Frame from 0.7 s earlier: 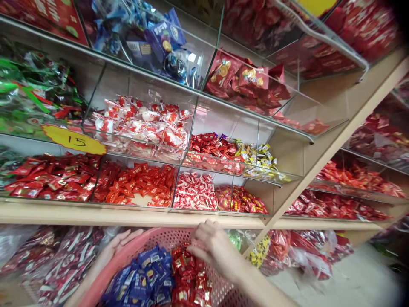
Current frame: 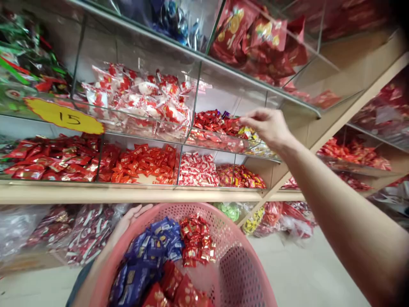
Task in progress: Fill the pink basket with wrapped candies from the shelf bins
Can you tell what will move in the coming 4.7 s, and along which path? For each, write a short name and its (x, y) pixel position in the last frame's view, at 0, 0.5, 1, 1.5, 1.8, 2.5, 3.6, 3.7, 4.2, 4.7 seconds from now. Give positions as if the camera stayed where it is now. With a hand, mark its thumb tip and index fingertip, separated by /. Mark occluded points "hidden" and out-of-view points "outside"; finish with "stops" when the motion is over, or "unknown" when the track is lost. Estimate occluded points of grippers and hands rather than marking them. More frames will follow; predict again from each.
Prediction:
pink plastic basket: (184, 266) (184, 268) (180, 259) (182, 247) (182, 248) (182, 267) stops
red wrapped candy: (236, 123) (206, 226) hidden hidden hidden hidden hidden hidden hidden hidden
red wrapped candy: hidden hidden hidden hidden hidden (222, 124) (215, 227) (214, 227) (212, 220) (203, 222)
right hand: (241, 122)/(242, 125) (208, 226)/(208, 229) unknown

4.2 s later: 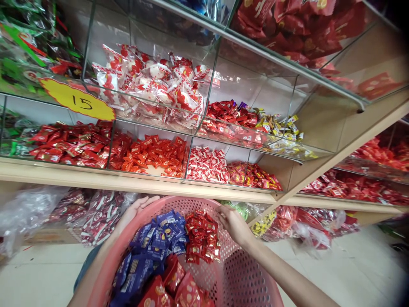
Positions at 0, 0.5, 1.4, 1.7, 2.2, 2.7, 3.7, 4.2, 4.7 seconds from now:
pink plastic basket: (187, 261) (185, 260) (186, 259) (185, 258) (185, 242) (184, 246) (185, 253) (184, 254) (184, 248)
red wrapped candy: (219, 217) (210, 217) (209, 216) (211, 217) hidden hidden hidden hidden hidden
red wrapped candy: hidden hidden hidden hidden hidden hidden (220, 201) (209, 215) hidden
right hand: (219, 215)/(215, 216) (213, 217)/(212, 217) (213, 217)/(211, 220) (215, 220)/(212, 223) (241, 120)/(235, 121) (226, 130)/(223, 128) (224, 207)/(222, 203) (214, 217)/(210, 217) (211, 215)/(209, 219)

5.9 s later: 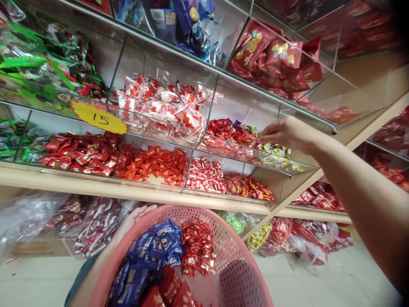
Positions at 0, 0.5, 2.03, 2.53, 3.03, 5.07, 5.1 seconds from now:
pink plastic basket: (182, 267) (182, 268) (181, 252) (181, 258) (180, 265) stops
red wrapped candy: (257, 137) (204, 215) hidden hidden hidden hidden hidden
red wrapped candy: hidden hidden hidden (245, 122) (199, 217) hidden hidden
right hand: (258, 140)/(261, 141) (206, 216)/(206, 221) (228, 139)/(235, 137) (240, 124)/(247, 129) (203, 222)/(203, 220) (253, 138)/(248, 135) (253, 136)/(249, 132)

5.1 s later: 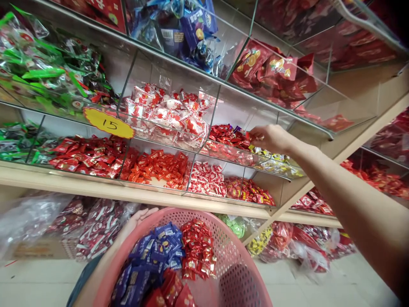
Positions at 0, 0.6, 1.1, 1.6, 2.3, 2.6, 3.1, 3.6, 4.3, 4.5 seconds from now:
pink plastic basket: (183, 269) (183, 273) (183, 273) (182, 257) (182, 255) (181, 256) (183, 270) (184, 274) stops
red wrapped candy: (249, 137) (199, 228) hidden hidden hidden hidden hidden hidden hidden hidden
red wrapped candy: hidden hidden hidden hidden hidden hidden (246, 150) (205, 218) (187, 223) hidden
right hand: (254, 142)/(249, 138) (206, 238)/(199, 228) (204, 239)/(201, 235) (233, 163)/(230, 160) (234, 149)/(237, 153) (240, 148)/(245, 150) (243, 148)/(246, 149) (214, 221)/(210, 221) (189, 226)/(188, 226) (191, 228)/(188, 228)

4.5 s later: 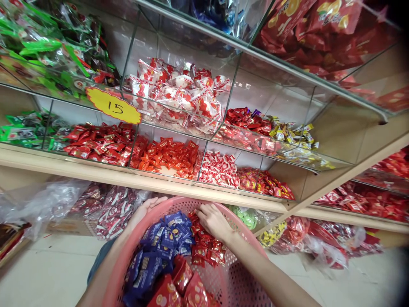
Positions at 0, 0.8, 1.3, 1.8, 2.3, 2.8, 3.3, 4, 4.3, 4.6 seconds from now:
pink plastic basket: (193, 261) (193, 245) (192, 256) (193, 260) (193, 261) stops
red wrapped candy: hidden hidden (264, 139) (214, 207) (213, 216) hidden hidden hidden hidden hidden
right hand: (201, 218)/(199, 217) (273, 126)/(265, 121) (265, 135)/(267, 136) (225, 206)/(225, 208) (208, 216)/(207, 218) (195, 224)/(195, 224) (194, 233)/(193, 233) stops

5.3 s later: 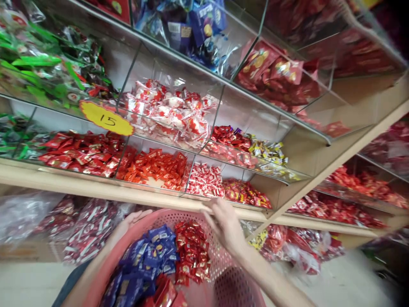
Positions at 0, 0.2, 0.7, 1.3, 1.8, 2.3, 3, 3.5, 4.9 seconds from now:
pink plastic basket: (177, 269) (178, 263) (178, 274) (179, 285) (180, 284) (179, 284) (178, 264) (178, 274) (180, 280)
red wrapped candy: hidden hidden hidden (267, 153) (198, 244) (197, 243) hidden hidden hidden
red wrapped candy: hidden hidden hidden hidden hidden hidden hidden (239, 142) (195, 232)
right hand: (206, 213)/(203, 209) (253, 150)/(252, 146) (244, 155)/(248, 148) (271, 147)/(279, 145) (206, 251)/(201, 249) (202, 248)/(199, 248) (250, 145)/(247, 143) (242, 152)/(238, 152) (197, 235)/(199, 237)

